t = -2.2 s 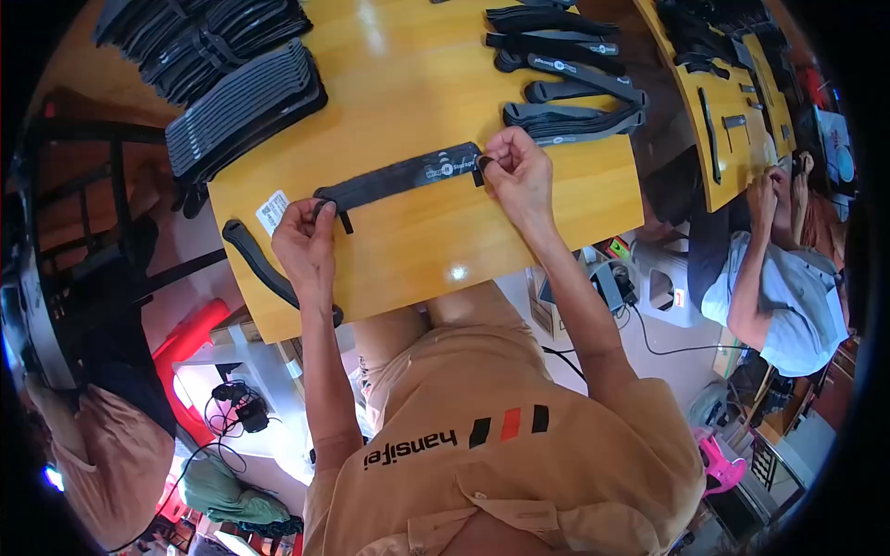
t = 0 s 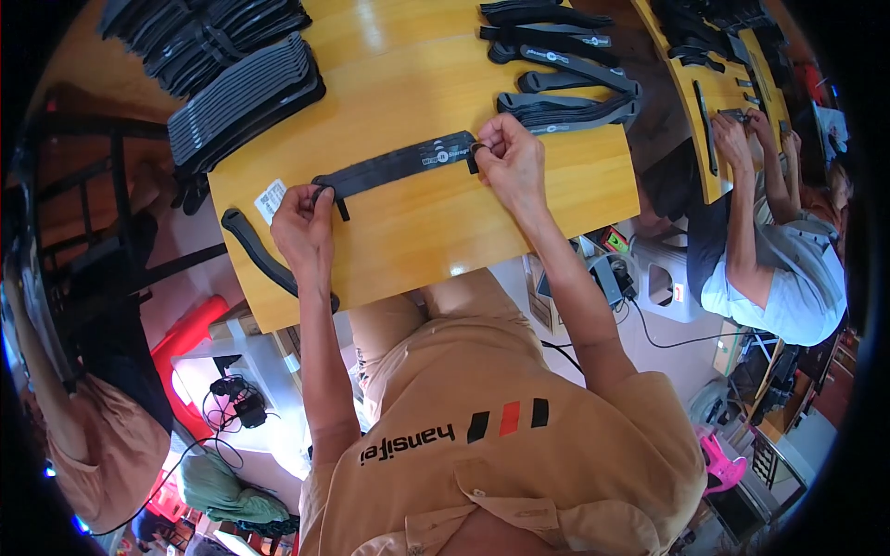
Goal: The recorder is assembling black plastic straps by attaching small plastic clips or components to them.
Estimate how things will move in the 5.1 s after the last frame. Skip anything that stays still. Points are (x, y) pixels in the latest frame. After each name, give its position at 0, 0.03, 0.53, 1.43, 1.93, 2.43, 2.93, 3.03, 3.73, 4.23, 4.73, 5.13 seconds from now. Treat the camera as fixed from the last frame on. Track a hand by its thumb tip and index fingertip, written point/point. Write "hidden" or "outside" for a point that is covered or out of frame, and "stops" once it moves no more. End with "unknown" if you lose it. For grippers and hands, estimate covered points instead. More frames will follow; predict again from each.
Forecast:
bunch of black straps: (261, 260) (261, 260) (261, 260) (261, 260) (261, 260) (261, 260) (261, 260) (261, 260) (261, 260) (312, 270) (292, 304) (298, 298)
left hand: (326, 191)/(319, 196) (327, 191)/(319, 196) (324, 188)/(308, 189) (446, 195)/(433, 149) (439, 203)/(410, 152) (388, 212)/(352, 168) (393, 205)/(340, 159) (404, 197)/(352, 152) (265, 308)/(269, 291) (328, 306)/(336, 297) (358, 339)/(355, 311) (379, 333)/(360, 307)
right hand: (480, 149)/(482, 138) (480, 148)/(482, 138) (478, 146)/(476, 138) (474, 173)/(459, 144) (471, 175)/(458, 145) (465, 185)/(448, 148) (487, 162)/(477, 119) (469, 168)/(459, 124) (357, 294)/(334, 263) (364, 330)/(339, 311) (427, 342)/(397, 341) (434, 340)/(414, 338)

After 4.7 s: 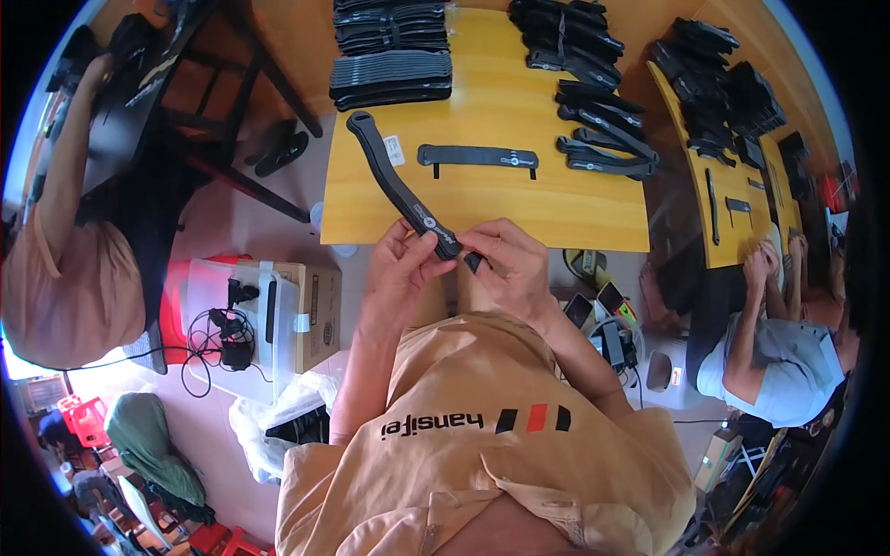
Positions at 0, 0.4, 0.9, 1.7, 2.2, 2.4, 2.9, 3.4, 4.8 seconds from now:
bunch of black straps: (394, 188) (404, 183) (399, 183) (389, 184) (386, 188) (383, 184) (389, 190) (414, 189) (454, 207)
left hand: (430, 233)/(432, 220) (450, 232)/(439, 216) (455, 237)/(435, 219) (462, 236)/(440, 216) (455, 236)/(441, 220) (453, 234)/(440, 219) (443, 231)/(435, 218) (451, 246)/(445, 228) (465, 271)/(469, 245)
right hand: (481, 256)/(465, 236) (488, 254)/(478, 237) (482, 257)/(474, 237) (475, 250)/(472, 228) (468, 249)/(465, 229) (466, 246)/(462, 228) (471, 242)/(470, 228) (471, 258)/(479, 249) (483, 288)/(482, 280)

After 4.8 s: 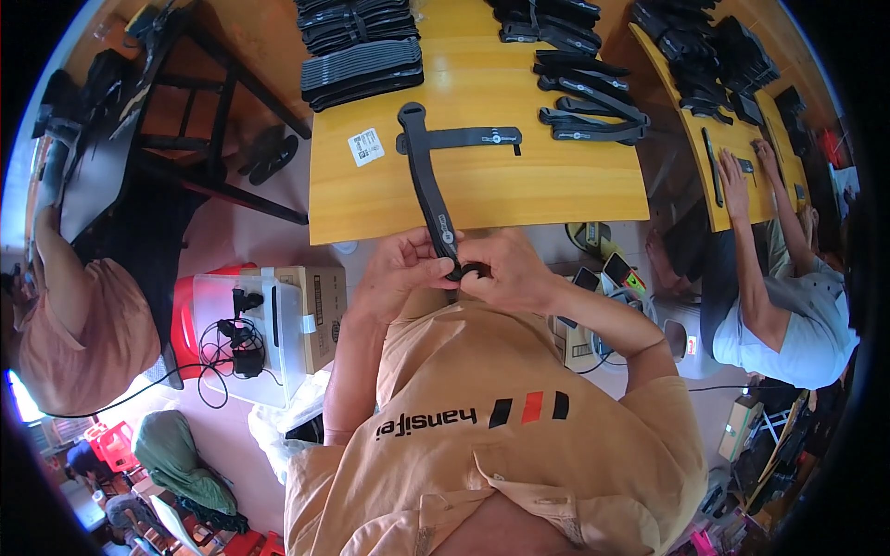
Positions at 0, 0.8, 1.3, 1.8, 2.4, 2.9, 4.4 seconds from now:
bunch of black straps: (428, 195) (423, 190) (443, 205) (450, 207) (472, 252) (274, 262) (336, 181)
black strap with white logo: hidden hidden hidden hidden (469, 279) (710, 179) (477, 204)
left hand: (449, 258)/(453, 231) (449, 248)/(452, 231) (456, 262)/(454, 289) (450, 249)/(455, 282) (420, 277)/(415, 312) (228, 292)/(234, 328) (420, 219)/(422, 220)
right hand: (470, 273)/(469, 265) (469, 266)/(466, 257) (473, 279)/(476, 292) (474, 252)/(489, 273) (491, 246)/(491, 271) (733, 169)/(726, 182) (542, 188)/(537, 180)

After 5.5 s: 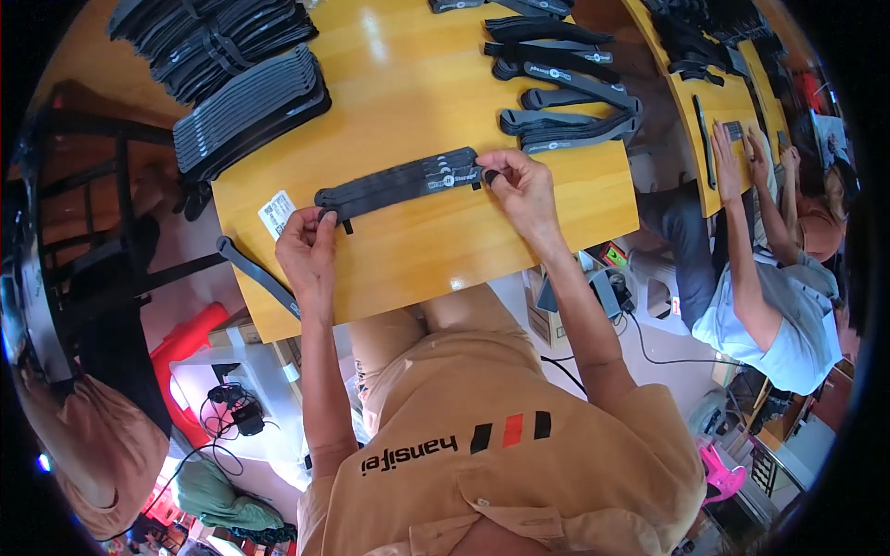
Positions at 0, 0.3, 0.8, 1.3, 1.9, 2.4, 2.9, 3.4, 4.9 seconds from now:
right hand: (493, 178)/(480, 162) (488, 174)/(488, 160) (488, 171)/(489, 159) (485, 171)/(488, 160) (485, 172)/(488, 161) (483, 171)/(489, 161) (482, 170)/(489, 162) stops

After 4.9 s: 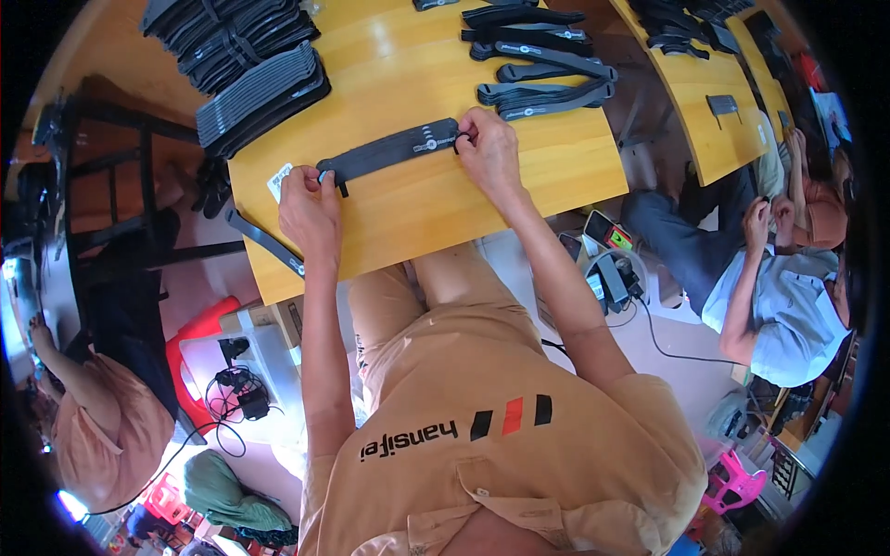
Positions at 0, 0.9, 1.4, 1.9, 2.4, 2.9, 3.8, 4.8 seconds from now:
bunch of black straps: (267, 243) (267, 243) (267, 243) (267, 243) (267, 243) (297, 257) stops
left hand: (329, 176)/(316, 176) (427, 184)/(421, 146) (434, 185)/(408, 137) (438, 188)/(402, 135) (287, 297)/(293, 285) (322, 291)/(337, 274) (360, 293)/(350, 264) (370, 277)/(364, 260)
right hand: (464, 137)/(467, 127) (458, 169)/(444, 141) (461, 168)/(446, 134) (449, 175)/(436, 130) (348, 282)/(312, 255) (366, 307)/(347, 289) (406, 306)/(384, 299) (402, 298)/(390, 286)

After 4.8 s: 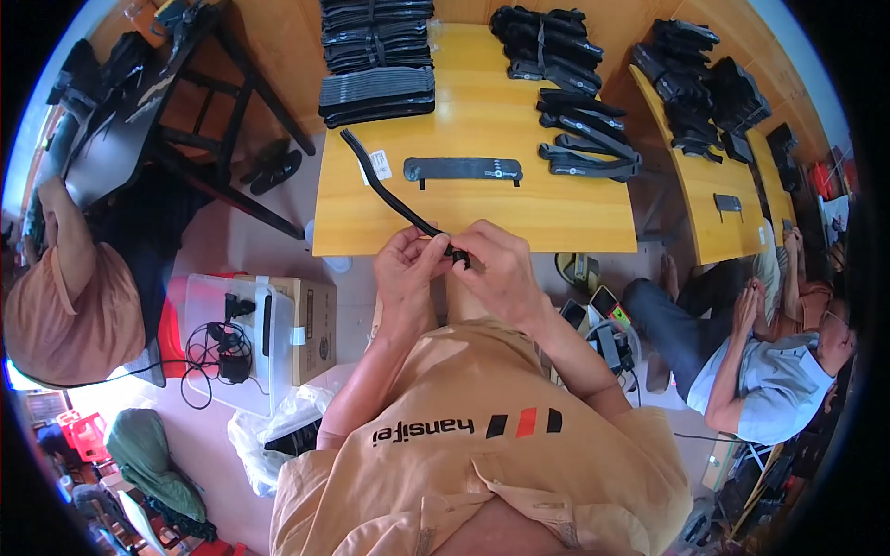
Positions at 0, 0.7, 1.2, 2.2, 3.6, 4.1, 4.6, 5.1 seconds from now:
bunch of black straps: (387, 197) (399, 203) (397, 205) (398, 209) (390, 215) (393, 218) (382, 220) (376, 215)
right hand: (460, 261)/(456, 244) (484, 254)/(464, 238) (482, 255)/(462, 241) (478, 257)/(465, 243) (476, 253)/(461, 244) (478, 251)/(465, 245) (470, 259)/(459, 238) (463, 261)/(457, 239)

